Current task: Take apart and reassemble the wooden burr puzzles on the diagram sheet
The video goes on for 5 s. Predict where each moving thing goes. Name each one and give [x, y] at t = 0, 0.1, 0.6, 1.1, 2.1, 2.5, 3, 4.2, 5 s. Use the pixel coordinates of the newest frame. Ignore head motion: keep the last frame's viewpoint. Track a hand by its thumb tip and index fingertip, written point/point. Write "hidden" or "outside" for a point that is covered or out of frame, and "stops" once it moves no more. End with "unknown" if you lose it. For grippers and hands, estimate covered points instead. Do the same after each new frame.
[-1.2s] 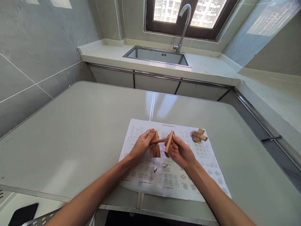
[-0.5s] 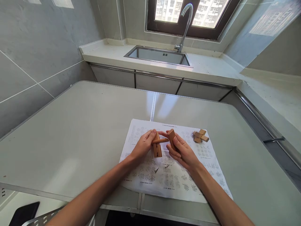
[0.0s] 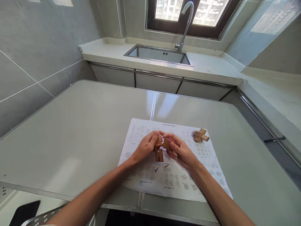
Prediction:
dark wooden cross puzzle: [159, 148] [159, 149] [153, 144] [151, 145] [154, 145] [152, 142] [157, 141] [190, 127] [190, 127]
left hand: [160, 132]/[163, 141] [160, 133]/[161, 144] [154, 128]/[154, 138] [148, 126]/[152, 139] [156, 129]/[159, 138] [151, 126]/[156, 133] [154, 126]/[158, 134] [151, 128]/[152, 131] [152, 128]/[152, 130]
right hand: [169, 143]/[164, 138] [168, 143]/[164, 137] [165, 140]/[160, 139] [159, 146]/[157, 144] [161, 145]/[155, 149] [161, 143]/[159, 151] [160, 148]/[156, 155] [178, 132]/[176, 128] [173, 134]/[171, 133]

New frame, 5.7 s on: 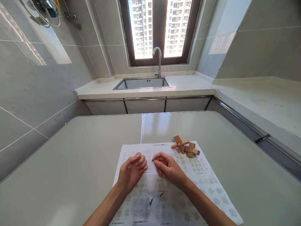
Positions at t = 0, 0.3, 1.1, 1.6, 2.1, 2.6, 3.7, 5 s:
left hand: [139, 157]/[135, 164] [134, 158]/[123, 166] [140, 164]/[124, 167] [139, 164]/[126, 168] [140, 163]/[127, 169] [140, 162]/[128, 169] [141, 162]/[129, 167] [142, 162]/[129, 166]
right hand: [153, 161]/[153, 163] [153, 162]/[158, 169] [153, 169]/[166, 173] [153, 168]/[165, 173] [152, 168]/[164, 173] [152, 167]/[164, 173] [152, 168]/[164, 173] [168, 156]/[178, 163]

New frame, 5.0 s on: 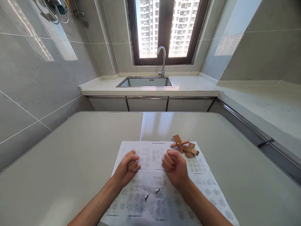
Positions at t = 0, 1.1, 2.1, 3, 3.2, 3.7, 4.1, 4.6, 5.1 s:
light wooden burr puzzle: [190, 151] [190, 151] [189, 148] [163, 165] [161, 171] [151, 166] [149, 161] [148, 157] [148, 160]
left hand: [139, 158]/[126, 161] [138, 159]/[126, 162] [138, 159]/[126, 163] [152, 169]/[150, 163] [157, 188]/[159, 158] [151, 177]/[158, 161] [143, 164]/[156, 159] [152, 166]/[150, 151] [153, 170]/[151, 154]
right hand: [166, 154]/[175, 162] [191, 142]/[186, 158] [186, 143]/[187, 154] [153, 169]/[158, 175] [151, 178]/[158, 181] [150, 175]/[157, 178] [150, 169]/[152, 175] [151, 162]/[151, 161] [153, 160]/[152, 164]

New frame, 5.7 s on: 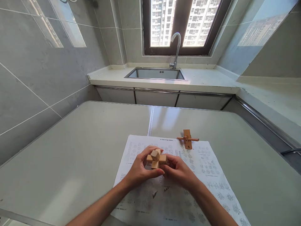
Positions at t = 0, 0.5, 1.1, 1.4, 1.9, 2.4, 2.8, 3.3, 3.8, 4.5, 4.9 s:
light wooden burr puzzle: [156, 159] [158, 164] [159, 168] [159, 167] [165, 168] [165, 169] [164, 164] [156, 151] [161, 149] [166, 147] [165, 148]
light wooden puzzle bar: hidden hidden hidden hidden hidden hidden hidden hidden [142, 140] [130, 142] [134, 142]
left hand: [165, 172]/[163, 154] [161, 182]/[169, 160] [160, 188]/[171, 155] [161, 185]/[171, 154] [167, 189]/[170, 153] [170, 191]/[169, 156] [169, 182]/[168, 155] [159, 157]/[156, 143] [144, 144]/[143, 136] [137, 146]/[130, 136] [163, 151]/[160, 143]
right hand: [159, 165]/[158, 168] [160, 170]/[167, 180] [165, 164]/[164, 176] [165, 162]/[166, 173] [163, 156]/[165, 171] [162, 160]/[168, 172] [161, 160]/[170, 170] [160, 157]/[157, 154] [164, 152]/[162, 152] [168, 151]/[165, 151] [167, 151]/[163, 150]

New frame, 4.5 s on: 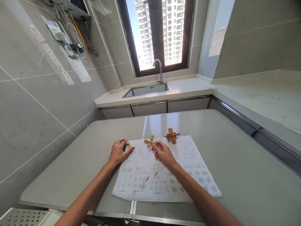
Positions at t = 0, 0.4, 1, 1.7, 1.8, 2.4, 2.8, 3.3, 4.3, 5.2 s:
dark wooden cross puzzle: [172, 136] [172, 136] [172, 136] [172, 136] [172, 136] [172, 136] [172, 136] [172, 136] [172, 133] [154, 148]
light wooden burr puzzle: [150, 142] [149, 143] [147, 140] [146, 151] [146, 151] [148, 151] [127, 152] [125, 146] stops
left hand: [134, 147]/[129, 141] [148, 145]/[149, 141] [147, 144]/[146, 141] [151, 158]/[150, 146] [151, 158]/[150, 148] [153, 157]/[150, 149] [133, 157]/[128, 149] [131, 149]/[124, 144] [149, 147]/[149, 143] [153, 156]/[148, 138]
right hand: [152, 144]/[153, 147] [152, 145]/[152, 146] [154, 141]/[155, 145] [154, 152]/[156, 152] [154, 153]/[155, 152] [151, 152]/[152, 156] [150, 152]/[151, 156] [151, 153]/[151, 156] [163, 139]/[167, 132] [157, 141]/[161, 149]

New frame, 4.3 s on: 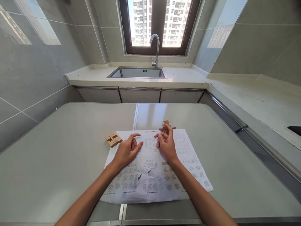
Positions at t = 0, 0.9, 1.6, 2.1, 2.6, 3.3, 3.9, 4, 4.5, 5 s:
dark wooden cross puzzle: [166, 127] [146, 142] [142, 146] [142, 144] [141, 142] [140, 143] stops
left hand: [142, 142]/[140, 138] [147, 154]/[141, 132] [146, 155]/[142, 136] [147, 155]/[142, 136] [143, 151]/[140, 132] [146, 154]/[140, 134] [144, 160]/[141, 136] [145, 160]/[142, 137] [145, 158]/[141, 136] [143, 153]/[140, 138]
right hand: [159, 134]/[163, 126] [153, 136]/[156, 145] [147, 141]/[146, 143] [147, 140]/[147, 143] [146, 143]/[146, 142] [147, 143]/[146, 143] [141, 150]/[142, 156] [142, 150]/[144, 157] [142, 151]/[145, 158] [141, 151]/[142, 155]

